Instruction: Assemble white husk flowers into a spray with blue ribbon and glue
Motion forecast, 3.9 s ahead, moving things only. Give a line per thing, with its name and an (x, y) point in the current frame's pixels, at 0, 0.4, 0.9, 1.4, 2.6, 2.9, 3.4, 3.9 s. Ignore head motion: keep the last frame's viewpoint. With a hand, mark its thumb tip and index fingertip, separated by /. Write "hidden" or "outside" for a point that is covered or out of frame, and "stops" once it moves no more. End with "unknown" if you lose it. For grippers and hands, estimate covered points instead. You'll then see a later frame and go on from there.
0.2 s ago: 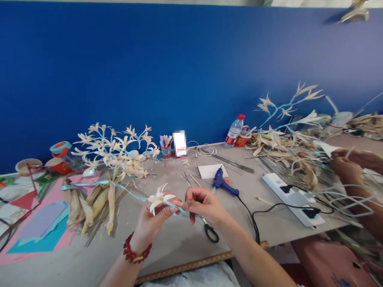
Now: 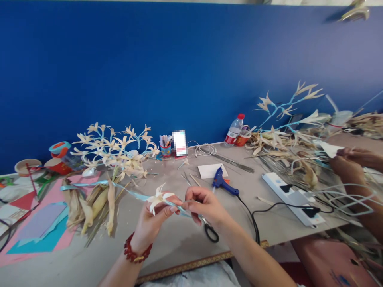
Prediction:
white husk flower sprig: (161, 200) (162, 200) (163, 200) (166, 199) (169, 190) (171, 188) (168, 187) (167, 190)
light blue ribbon: (139, 196) (139, 196) (138, 200) (139, 204) (138, 207) (138, 206) (138, 203) (137, 201)
left hand: (176, 207)/(179, 203) (176, 206)/(181, 202) (176, 208)/(180, 210) (179, 209)/(184, 210) (179, 202)/(182, 208) (180, 202)/(184, 203) (177, 202)/(176, 198) (179, 203)/(179, 200)
right hand: (183, 205)/(192, 206) (184, 203)/(190, 205) (181, 207)/(187, 208) (183, 210)/(187, 209) (184, 205)/(180, 207) (184, 209)/(184, 207) (180, 208)/(184, 205) (183, 200)/(186, 204)

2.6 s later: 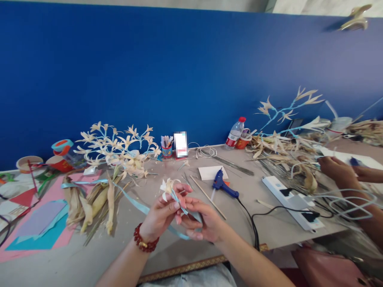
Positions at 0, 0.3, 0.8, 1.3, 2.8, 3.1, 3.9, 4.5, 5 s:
white husk flower sprig: (170, 191) (172, 188) (169, 188) (169, 190) (198, 171) (196, 171) (189, 172) stops
light blue ribbon: (140, 206) (140, 205) (140, 202) (139, 200) (135, 199) stops
left hand: (180, 202)/(183, 208) (181, 202)/(185, 203) (178, 202)/(177, 198) (180, 203)/(180, 200) (164, 185)/(163, 191) (157, 183)/(159, 195) (166, 187)/(165, 193) (168, 190)/(166, 190) (167, 186)/(166, 187)
right hand: (185, 205)/(181, 208) (185, 210)/(184, 208) (181, 208)/(185, 205) (184, 201)/(187, 204) (204, 195)/(207, 197) (203, 194)/(205, 198) (197, 194)/(200, 198) stops

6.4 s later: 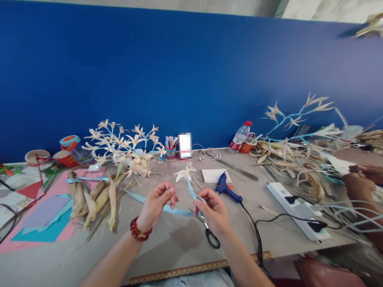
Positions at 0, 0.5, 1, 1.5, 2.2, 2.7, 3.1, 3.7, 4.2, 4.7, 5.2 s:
white husk flower sprig: (187, 175) (186, 176) (188, 176) (187, 176) (181, 180) (181, 180) (180, 181) (175, 180) (174, 182) (176, 185) (167, 187)
left hand: (174, 188)/(173, 195) (177, 194)/(175, 192) (174, 189)/(173, 193) (175, 192)/(172, 195) (171, 187)/(170, 200) (174, 190)/(172, 192) (181, 198)/(177, 190) (180, 195)/(181, 196) (180, 198)/(180, 201) (182, 199)/(181, 202) (179, 198)/(179, 196)
right hand: (196, 200)/(198, 201) (197, 200)/(199, 201) (198, 200)/(200, 201) (197, 201)/(200, 201) (192, 203)/(195, 204) (192, 203)/(194, 204) (191, 203)/(194, 205) (190, 202)/(187, 206) (188, 203)/(188, 208) (182, 206)/(186, 206) (186, 209)/(183, 207)

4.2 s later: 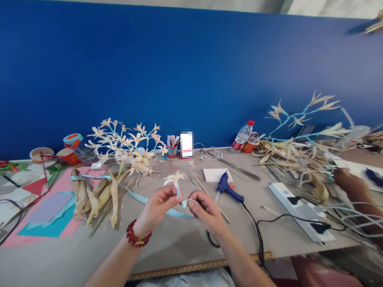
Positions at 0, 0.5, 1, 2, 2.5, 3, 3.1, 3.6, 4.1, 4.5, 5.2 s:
white husk flower sprig: (176, 181) (177, 184) (169, 186) (168, 189) (170, 188) (170, 185) stops

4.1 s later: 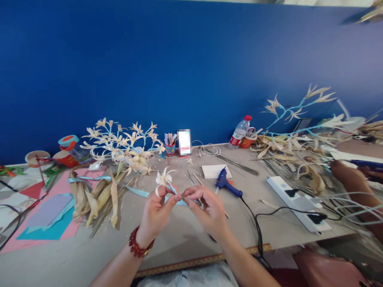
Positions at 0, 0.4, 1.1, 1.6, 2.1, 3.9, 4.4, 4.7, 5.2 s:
white husk flower sprig: (166, 181) (168, 181) (167, 182) (165, 191) (135, 221) hidden (102, 221) (115, 214) (139, 193)
light blue ribbon: (139, 192) (139, 192) (139, 193) (139, 193) (147, 179) hidden (131, 189) (127, 187) (125, 188)
left hand: (178, 194)/(178, 196) (178, 197)/(180, 199) (179, 197)/(180, 198) (176, 202)/(178, 202) (155, 206)/(156, 208) unknown
right hand: (188, 200)/(189, 202) (185, 202)/(192, 201) (186, 203)/(189, 206) (184, 205)/(188, 207) (191, 213)/(189, 220) (178, 211)/(176, 204) (186, 171)/(185, 173) unknown

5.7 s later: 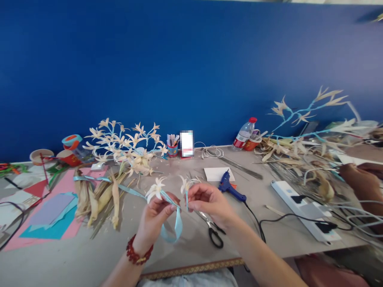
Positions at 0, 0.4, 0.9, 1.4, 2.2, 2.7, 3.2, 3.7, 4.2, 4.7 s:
white husk flower sprig: (157, 190) (163, 189) (164, 188) (161, 188) (163, 187) (165, 186) (169, 186) (169, 186) (162, 187) (158, 190)
small white husk flower: (186, 186) (183, 190) (176, 190) (170, 192) (172, 193) (174, 194) (177, 195) (178, 197) (162, 207) (160, 203)
right hand: (190, 206)/(189, 196) (185, 206)/(186, 203) (180, 208)/(181, 204) (178, 209)/(178, 204) (179, 214)/(179, 206) (182, 213)/(180, 207) (185, 212)/(184, 208) (186, 209)/(186, 211) (183, 210)/(183, 209) (184, 208)/(182, 210)

